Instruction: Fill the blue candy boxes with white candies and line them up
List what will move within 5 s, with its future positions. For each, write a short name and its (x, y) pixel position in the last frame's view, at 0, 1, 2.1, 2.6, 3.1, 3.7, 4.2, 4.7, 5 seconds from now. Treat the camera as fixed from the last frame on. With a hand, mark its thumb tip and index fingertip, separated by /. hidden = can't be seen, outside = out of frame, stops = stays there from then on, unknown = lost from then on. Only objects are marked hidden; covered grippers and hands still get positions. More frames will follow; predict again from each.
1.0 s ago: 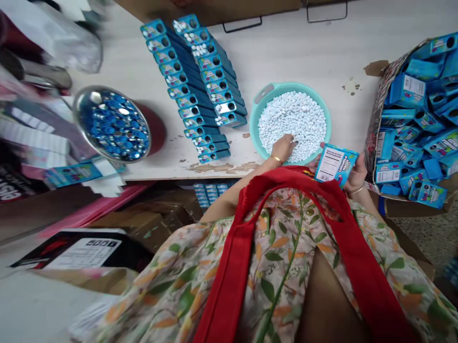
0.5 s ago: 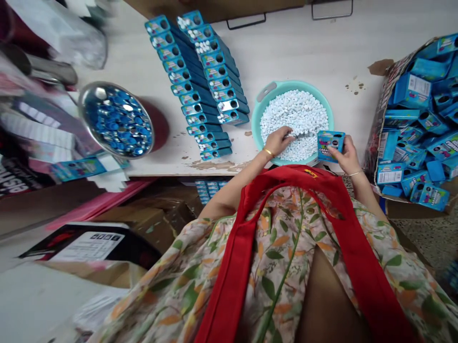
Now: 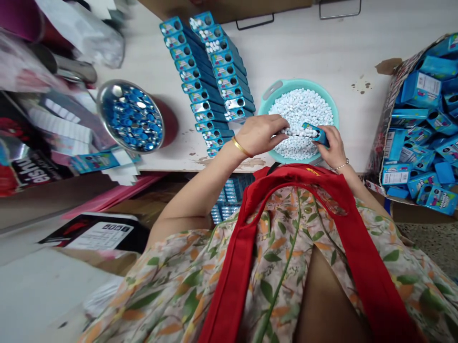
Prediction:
narrow metal scoop: (295, 132) (300, 128) (286, 120) (297, 136) (298, 129) (289, 130) (302, 133) (299, 130) (304, 130)
blue candy box: (316, 134) (339, 126) (319, 129) (335, 124) (314, 129) (328, 125) (340, 123) (316, 128) (313, 130)
left hand: (285, 137)/(286, 131) (298, 132)/(301, 129) (276, 128)/(277, 125) (295, 139)/(296, 134) (288, 133)/(290, 130) (278, 135)/(280, 133) (301, 137)/(302, 134) (289, 135)/(292, 132) (295, 131)/(297, 136)
right hand: (314, 142)/(313, 128) (335, 135)/(343, 122) (319, 138)/(320, 126) (332, 134)/(339, 123) (315, 137)/(313, 126) (327, 136)/(331, 123) (335, 133)/(343, 121) (317, 137)/(317, 126) (316, 139)/(315, 127)

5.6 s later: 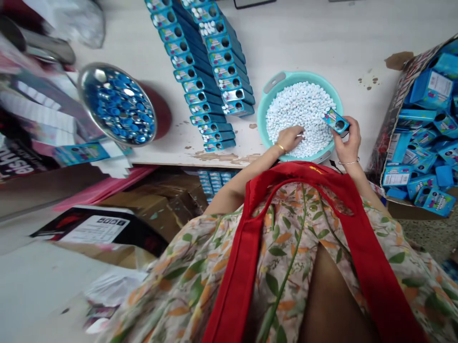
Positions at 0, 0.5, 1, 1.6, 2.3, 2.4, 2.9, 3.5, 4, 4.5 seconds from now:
narrow metal scoop: (301, 135) (294, 130) (287, 126) (283, 127) (240, 109) (244, 109) (298, 134) (304, 130) (299, 126) (283, 111)
blue candy box: (336, 122) (323, 127) (315, 135) (297, 139) (235, 116) stops
blue candy box: hidden hidden hidden hidden (389, 162) (353, 166) (351, 160) (344, 138) (318, 130) (322, 127)
left hand: (299, 138)/(302, 135) (287, 134)/(289, 129) (283, 134)/(279, 127) (278, 142)/(275, 131) (243, 119)/(233, 109) (244, 121)/(239, 114) (299, 139)/(299, 137) (297, 133)/(297, 128) (291, 132)/(292, 127) (275, 114)/(275, 115)
right hand: (332, 131)/(337, 117) (322, 134)/(323, 122) (311, 140)/(310, 126) (384, 131)/(396, 126) (366, 172)/(377, 146) (351, 174)/(349, 146) (358, 152)/(342, 148) (340, 143)/(352, 134) (319, 138)/(320, 126) (322, 135)/(326, 125)

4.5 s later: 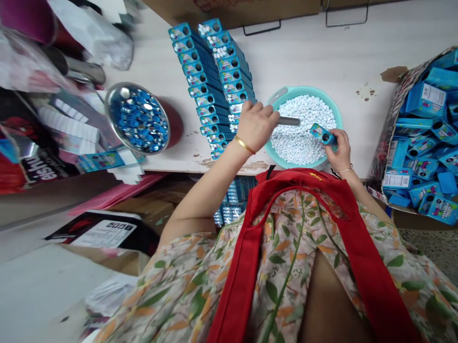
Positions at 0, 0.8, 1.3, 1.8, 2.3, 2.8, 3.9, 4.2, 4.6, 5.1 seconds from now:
narrow metal scoop: (286, 121) (297, 133) (307, 134) (283, 134) (304, 138) (306, 134) (302, 135) (305, 136) (282, 121) (305, 135)
blue candy box: (323, 135) (332, 132) (318, 133) (331, 131) (341, 131) (316, 133) (333, 131) (315, 133) (332, 133) (344, 130)
left hand: (278, 124)/(278, 125) (288, 136)/(290, 131) (296, 131)/(296, 138) (278, 137)/(280, 136) (296, 141)/(297, 138) (296, 133)/(299, 138) (292, 139)/(294, 134) (298, 135)/(300, 136) (274, 124)/(276, 122) (296, 139)/(298, 135)
right hand: (323, 143)/(326, 134) (331, 142)/(336, 132) (320, 143)/(321, 132) (329, 142)/(334, 131) (336, 140)/(343, 130) (317, 143)/(318, 133) (331, 141)/(336, 131) (316, 143)/(318, 133) (330, 141)/(335, 131) (339, 140)/(347, 130)

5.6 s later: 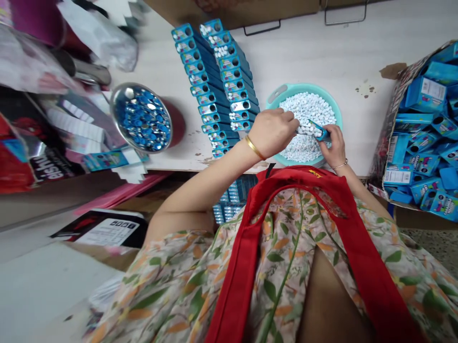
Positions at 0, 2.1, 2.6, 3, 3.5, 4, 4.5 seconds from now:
narrow metal scoop: (303, 131) (280, 129) (301, 133) (304, 130) (299, 131) (294, 121) (306, 137)
blue candy box: (319, 131) (244, 135) stops
blue candy box: hidden (353, 170) (350, 169) (346, 146) (319, 133) (322, 131) (344, 129)
left hand: (293, 131)/(294, 131) (274, 135)/(276, 133) (303, 134)/(306, 129) (298, 134)/(300, 129) (290, 133)/(294, 129) (280, 128)/(283, 126) (304, 141)/(307, 137)
right hand: (318, 139)/(319, 130) (364, 148)/(370, 160) (364, 141)/(325, 149) (348, 145)/(350, 140) (315, 141)/(319, 129) (322, 140)/(326, 128) (337, 137)/(348, 127)

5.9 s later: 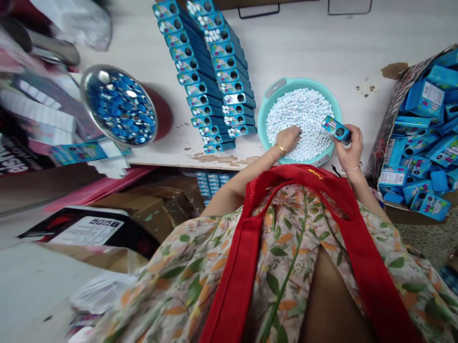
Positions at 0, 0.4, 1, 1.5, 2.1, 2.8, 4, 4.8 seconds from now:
narrow metal scoop: (299, 131) (297, 134) (308, 132) (300, 128) (301, 132) (286, 136) (302, 130) (236, 137)
blue candy box: (336, 129) (337, 129) (316, 133) (344, 128) (320, 130) (334, 128) (314, 134) (238, 145)
left hand: (296, 137)/(299, 135) (289, 138)/(292, 133) (292, 130)/(295, 134) (298, 135)/(301, 131) (291, 135)/(294, 130) (280, 139)/(281, 137) (295, 134)/(294, 131) (240, 147)/(235, 142)
right hand: (331, 138)/(339, 128) (332, 138)/(339, 128) (316, 140)/(318, 129) (337, 137)/(347, 127) (320, 138)/(323, 127) (329, 137)/(336, 127) (311, 141)/(314, 131) (354, 131)/(354, 127)

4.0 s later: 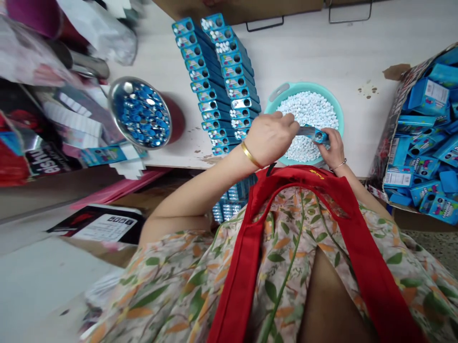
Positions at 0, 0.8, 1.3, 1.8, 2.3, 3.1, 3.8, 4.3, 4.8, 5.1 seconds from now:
narrow metal scoop: (304, 131) (242, 140) (249, 137) (292, 137) (297, 135) (299, 132) (309, 128) (307, 135) (306, 132) (313, 129)
blue candy box: (316, 135) (243, 147) (247, 141) stops
blue candy box: hidden outside outside outside (433, 134) (343, 134) (325, 135) (345, 127) (328, 131) (323, 130)
left hand: (297, 134)/(296, 132) (246, 150)/(241, 145) (248, 147)/(245, 133) (284, 143)/(285, 138) (295, 140)/(296, 137) (294, 137)/(296, 130) (295, 130)/(295, 127) (304, 140)/(307, 136) (295, 135)/(298, 131) (301, 129)/(302, 135)
right hand: (314, 142)/(317, 132) (356, 131)/(356, 127) outside (452, 142)/outside unknown

